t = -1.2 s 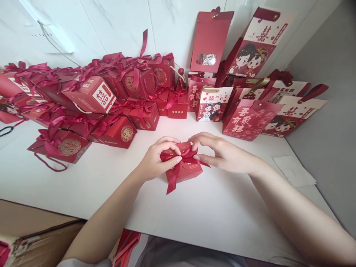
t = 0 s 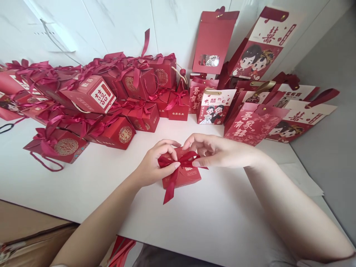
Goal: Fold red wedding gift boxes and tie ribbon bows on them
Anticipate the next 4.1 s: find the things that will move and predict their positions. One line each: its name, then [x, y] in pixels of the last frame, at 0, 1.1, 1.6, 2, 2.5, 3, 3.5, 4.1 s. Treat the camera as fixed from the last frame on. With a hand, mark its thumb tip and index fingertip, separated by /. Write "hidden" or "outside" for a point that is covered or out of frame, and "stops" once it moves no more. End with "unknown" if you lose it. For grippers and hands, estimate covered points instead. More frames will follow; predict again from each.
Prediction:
left hand: [177, 163]/[175, 162] [165, 157]/[160, 161] [169, 147]/[158, 152] [171, 179]/[149, 189] [168, 164]/[154, 175] [165, 171]/[147, 176] [173, 169]/[165, 174] [169, 158]/[160, 161]
right hand: [192, 163]/[184, 153] [188, 152]/[185, 154] [188, 156]/[185, 157] [187, 153]/[186, 153] [194, 148]/[192, 147] [194, 152]/[190, 150] [189, 148]/[190, 149] [191, 151]/[189, 149]

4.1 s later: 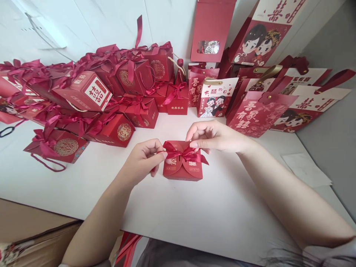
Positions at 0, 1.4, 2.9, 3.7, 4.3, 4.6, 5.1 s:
red gift box with ribbon bow: [183, 160] [184, 161] [186, 161] [187, 162] stops
left hand: [169, 153]/[160, 158] [170, 153]/[166, 166] [175, 159]/[163, 169] [174, 160]/[159, 169] [175, 164]/[160, 175] [168, 149]/[163, 153] [178, 155]/[172, 161]

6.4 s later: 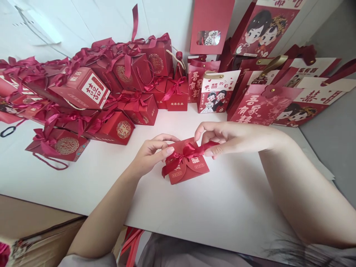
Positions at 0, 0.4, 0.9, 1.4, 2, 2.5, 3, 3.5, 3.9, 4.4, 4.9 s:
left hand: [175, 149]/[165, 164] [174, 147]/[167, 164] [176, 147]/[169, 163] [172, 143]/[171, 156] [175, 145]/[168, 159] [175, 145]/[169, 158] [175, 146]/[168, 158] [178, 153]/[172, 162] [177, 152]/[174, 163] [178, 150]/[169, 163] [182, 148]/[173, 164]
right hand: [206, 154]/[200, 147] [215, 154]/[214, 162] [208, 153]/[200, 154] [204, 149]/[211, 154] [203, 162]/[206, 155] [197, 156]/[200, 155] [204, 152]/[207, 151] [199, 167]/[214, 172] [204, 171]/[217, 176] [207, 169]/[215, 166] [194, 169]/[202, 172]

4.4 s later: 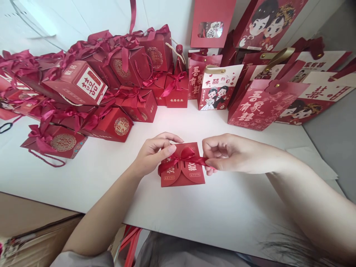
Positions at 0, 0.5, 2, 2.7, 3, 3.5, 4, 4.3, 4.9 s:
red gift box with ribbon bow: [182, 164] [185, 164] [190, 167] [188, 169] stops
left hand: [177, 148]/[167, 161] [180, 145]/[171, 162] [185, 153]/[175, 167] [175, 147]/[186, 161] [183, 153]/[179, 168] [190, 168]/[174, 166] [189, 172]/[177, 168] [188, 173]/[176, 168] [186, 157]/[177, 168]
right hand: [206, 168]/[215, 164] [192, 167]/[201, 170] [222, 178]/[240, 186] [187, 168]/[180, 170] [204, 183]/[200, 190] [202, 165]/[197, 160] [193, 162]/[204, 170] [195, 171]/[199, 176] [193, 161]/[203, 172]

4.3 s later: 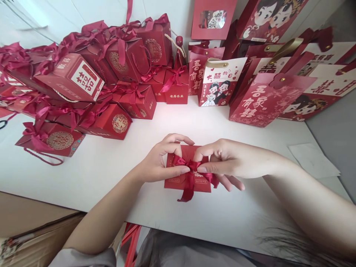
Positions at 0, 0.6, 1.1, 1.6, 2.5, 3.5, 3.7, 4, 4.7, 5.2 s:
red gift box with ribbon bow: [188, 168] [188, 167] [190, 164] [188, 164] [190, 161] [192, 162] [191, 161] [188, 157] stops
left hand: [189, 171]/[177, 166] [187, 155]/[177, 166] [183, 155]/[175, 165] [192, 171]/[176, 168] [177, 144]/[177, 158] [193, 162]/[187, 158] [190, 157]/[183, 158] [178, 143]/[173, 158] [175, 144]/[168, 159] [178, 145]/[173, 159]
right hand: [196, 170]/[201, 174] [194, 159]/[204, 170] [197, 156]/[206, 166] [196, 156]/[206, 166] [194, 147]/[204, 158] [195, 148]/[215, 156] [195, 146]/[213, 155] [195, 144]/[206, 155] [195, 146]/[212, 155] [197, 135]/[196, 150]

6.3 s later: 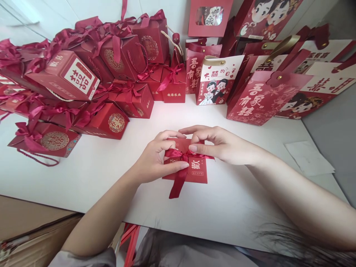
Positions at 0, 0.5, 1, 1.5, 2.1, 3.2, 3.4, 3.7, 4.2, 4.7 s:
red gift box with ribbon bow: [185, 160] [178, 158] [181, 158] [182, 157] [182, 159] [182, 164] [183, 168] stops
left hand: [187, 164]/[178, 161] [170, 139]/[166, 143] [180, 159]/[177, 157] [173, 157]/[174, 158] [171, 162]/[173, 165] [174, 166]/[179, 169] [175, 169]/[178, 173] [177, 174]/[179, 168] [173, 168]/[166, 171] [175, 167]/[167, 173]
right hand: [188, 148]/[194, 157] [192, 153]/[197, 159] [193, 150]/[196, 158] [189, 146]/[202, 157] [187, 146]/[198, 160] [184, 149]/[201, 160] [182, 152]/[197, 163] [181, 150]/[184, 162] [186, 147]/[189, 162] [189, 154]/[194, 170]

